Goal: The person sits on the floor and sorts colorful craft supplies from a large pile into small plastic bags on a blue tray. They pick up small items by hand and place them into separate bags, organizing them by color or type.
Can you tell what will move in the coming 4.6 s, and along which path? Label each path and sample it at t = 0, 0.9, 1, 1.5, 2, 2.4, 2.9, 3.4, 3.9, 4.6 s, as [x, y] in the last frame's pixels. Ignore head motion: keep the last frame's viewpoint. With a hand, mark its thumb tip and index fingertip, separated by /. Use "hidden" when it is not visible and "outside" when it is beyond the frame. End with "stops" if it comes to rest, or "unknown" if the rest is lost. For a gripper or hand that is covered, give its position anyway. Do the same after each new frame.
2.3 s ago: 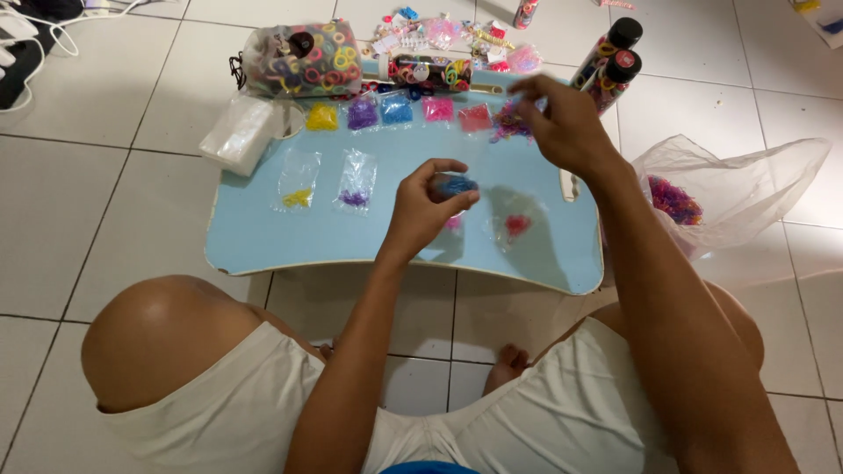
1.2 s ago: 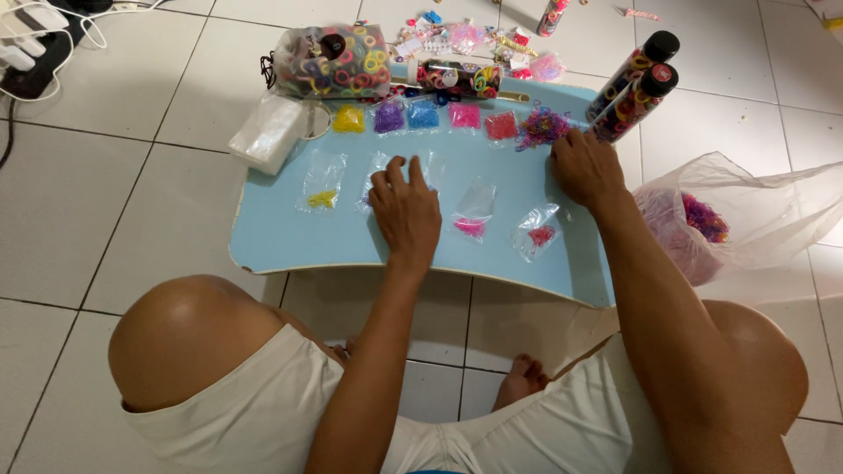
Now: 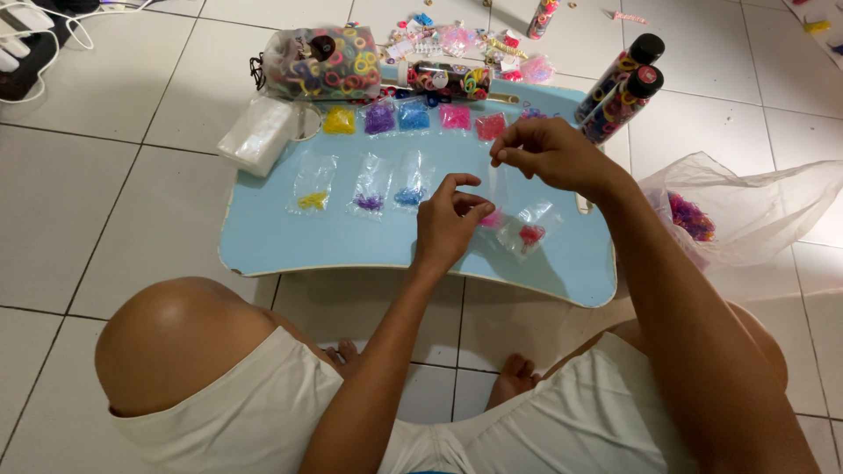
small clear bag of pink bands: [491, 208] [489, 204] [490, 202] [454, 201] [457, 210] [464, 212] [461, 213] [462, 202] [449, 217] [449, 217]
small clear bag of red bands: [529, 232] [529, 232] [529, 232] [529, 232] [529, 232] [529, 232] [529, 232] [528, 224] [530, 224] [526, 210]
left hand: [489, 209]/[478, 185] [492, 200]/[479, 178] [494, 199]/[482, 177] [477, 203]/[465, 178] [483, 197]/[473, 192] [470, 191]/[460, 179] [469, 196]/[459, 181] [470, 209]/[452, 185] [521, 244]/[513, 207] [533, 218]/[520, 187]
right hand: [499, 157]/[495, 155] [507, 174]/[507, 169] [503, 169]/[504, 168] [564, 141]/[552, 145] [553, 160]/[554, 155] [521, 178]/[522, 175] [506, 186]/[506, 178] [550, 191]/[554, 187] [537, 207]/[542, 199] [560, 179]/[565, 177]

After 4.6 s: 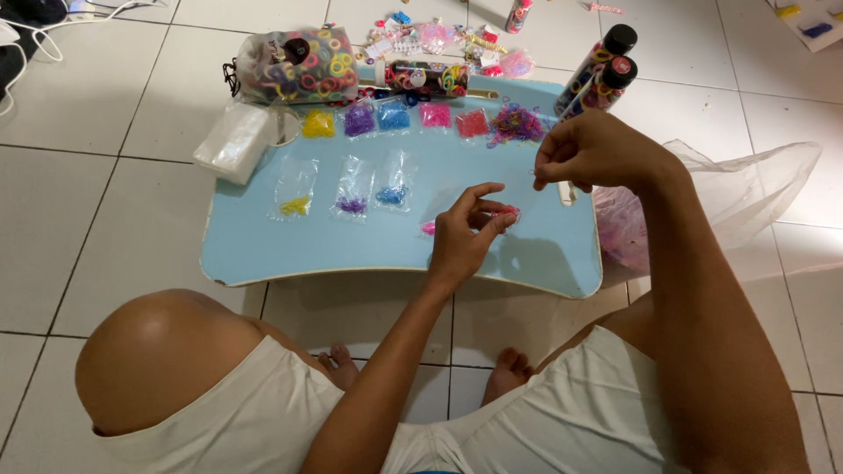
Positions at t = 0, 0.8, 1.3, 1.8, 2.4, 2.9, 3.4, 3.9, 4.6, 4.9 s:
small clear bag of red bands: [507, 212] [507, 213] [477, 199] [484, 226] [492, 229] [485, 229] stops
small clear bag of yellow bands: [295, 194] [295, 194] [295, 194] [295, 194] [295, 194] [295, 194] [292, 184] [291, 185] [390, 185] [440, 200]
left hand: [516, 218]/[502, 188] [518, 237]/[502, 181] [490, 218]/[470, 174] [493, 236]/[486, 220] [493, 245]/[474, 232] [384, 180]/[362, 173] [291, 196]/[269, 192] [294, 193]/[269, 189] [389, 170]/[376, 146] [446, 185]/[437, 161]
right hand: [542, 179]/[547, 176] [511, 170]/[514, 181] [543, 115]/[534, 110] [535, 151]/[534, 146] [528, 150]/[533, 151] [523, 158]/[526, 165] [509, 161]/[512, 158] [507, 169]/[505, 159] [474, 136]/[476, 136] [475, 141]/[474, 135]

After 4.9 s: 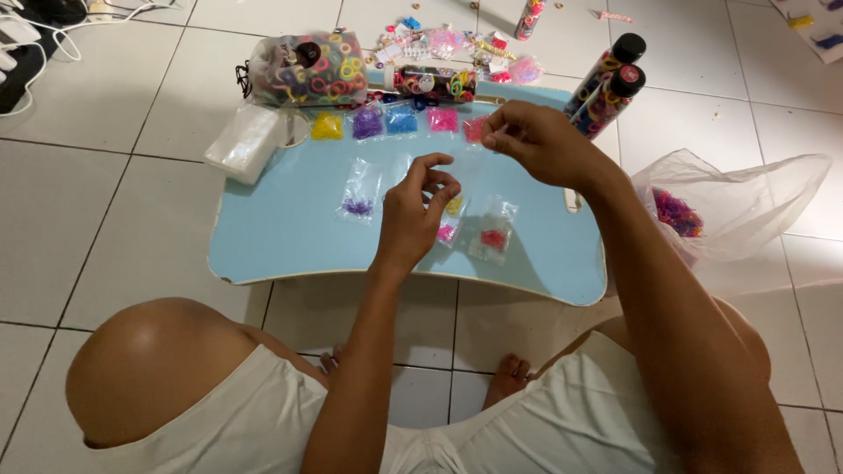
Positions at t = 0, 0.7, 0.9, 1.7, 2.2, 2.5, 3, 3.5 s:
small clear bag of yellow bands: [453, 200] [472, 207] [472, 208] [312, 193] [306, 203] [302, 210] stops
left hand: [459, 186]/[450, 162] [479, 193]/[468, 167] [476, 185]/[474, 175] [302, 188]/[300, 183] [335, 175]/[304, 149] [445, 208]/[439, 187] [453, 225]/[448, 199] [450, 220]/[443, 186]
right hand: [488, 142]/[487, 137] [488, 178]/[490, 177] [488, 157]/[484, 157] [510, 155]/[507, 154] [530, 160]/[520, 155] [521, 169]/[520, 165] [540, 167]/[534, 163] [539, 159]/[537, 156]

